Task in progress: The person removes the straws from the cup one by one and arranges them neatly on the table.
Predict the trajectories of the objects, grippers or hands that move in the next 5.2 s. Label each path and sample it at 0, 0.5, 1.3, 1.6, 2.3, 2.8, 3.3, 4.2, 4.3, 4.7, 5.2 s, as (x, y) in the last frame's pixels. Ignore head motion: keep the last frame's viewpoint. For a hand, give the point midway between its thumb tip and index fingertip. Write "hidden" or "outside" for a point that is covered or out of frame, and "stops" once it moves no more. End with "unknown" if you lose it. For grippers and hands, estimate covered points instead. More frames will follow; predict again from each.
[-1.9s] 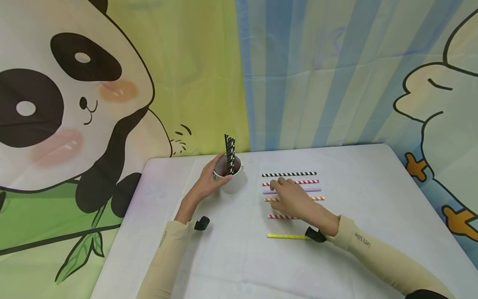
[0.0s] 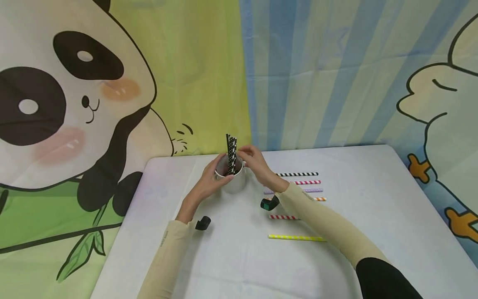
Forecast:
black straw with white pattern: hidden (234, 155) (235, 155) (235, 155) (239, 151) (243, 147) (247, 139) (272, 140) (276, 141) (289, 152) (306, 159)
right hand: (236, 151) (234, 151) (233, 153) (234, 153) (239, 145) (245, 138) (250, 130) (274, 131) (277, 134) (288, 145) (301, 156)

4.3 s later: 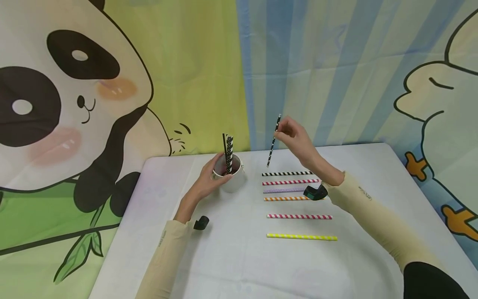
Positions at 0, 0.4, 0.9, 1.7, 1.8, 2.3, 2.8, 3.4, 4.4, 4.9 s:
black straw with white pattern: (274, 140) (287, 151) (304, 158) (336, 166) (339, 167) (348, 172) stops
right hand: (275, 133) (286, 144) (299, 155) (323, 168) (325, 169) (333, 174) (335, 175) (324, 168) (280, 153) (259, 152)

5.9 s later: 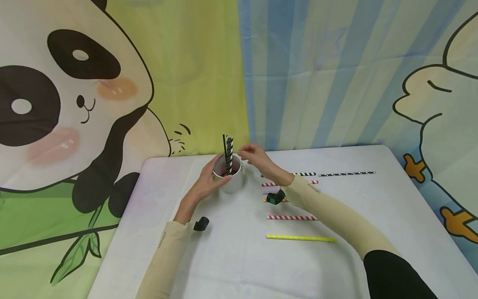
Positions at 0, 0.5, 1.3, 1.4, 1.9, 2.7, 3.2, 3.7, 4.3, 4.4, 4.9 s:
black and white striped straw: (231, 156) (231, 156) (231, 156) (231, 156) (233, 156) (237, 152) (239, 149) (242, 144) (247, 140) (248, 140) (257, 142)
right hand: (237, 152) (230, 154) (229, 154) (229, 153) (232, 152) (236, 146) (239, 141) (244, 136) (251, 132) (252, 132) (259, 133)

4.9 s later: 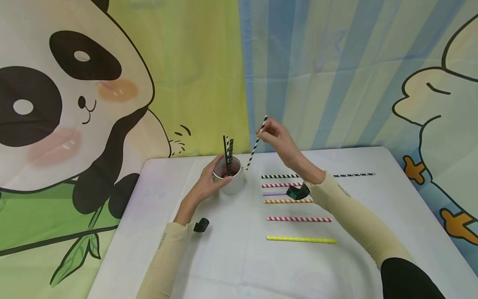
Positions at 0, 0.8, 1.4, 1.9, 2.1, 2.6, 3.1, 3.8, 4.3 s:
black and white striped straw: (257, 143) (279, 156) (290, 166) (302, 173) (308, 175) (327, 178) (347, 180) (353, 183) (353, 183)
right hand: (259, 134) (268, 157) (275, 165) (286, 172) (293, 174) (311, 178) (329, 178) (334, 181) (336, 181)

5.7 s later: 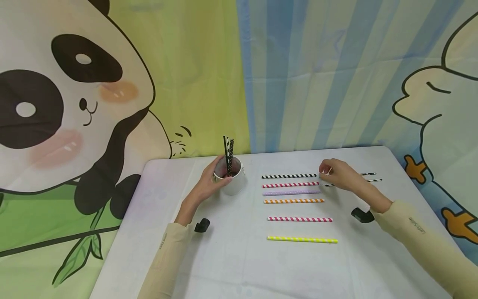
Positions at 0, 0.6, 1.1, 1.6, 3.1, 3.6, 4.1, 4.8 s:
black straw with small dots: hidden (230, 158) (230, 158) (230, 158) (228, 158) (229, 158) (233, 157) (240, 151)
right hand: (319, 176) (279, 165) (251, 160) (236, 154) (228, 155) (228, 155) (233, 154) (242, 145)

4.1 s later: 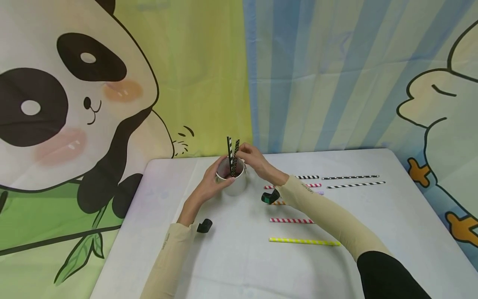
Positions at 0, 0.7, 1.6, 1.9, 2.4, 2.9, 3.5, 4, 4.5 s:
black straw with small dots: (236, 158) (243, 152) (250, 145) (253, 143) (261, 141) (268, 143) (281, 153) (291, 158) (304, 162)
right hand: (236, 155) (245, 146) (255, 137) (259, 134) (268, 131) (274, 133) (284, 146) (290, 152) (295, 158)

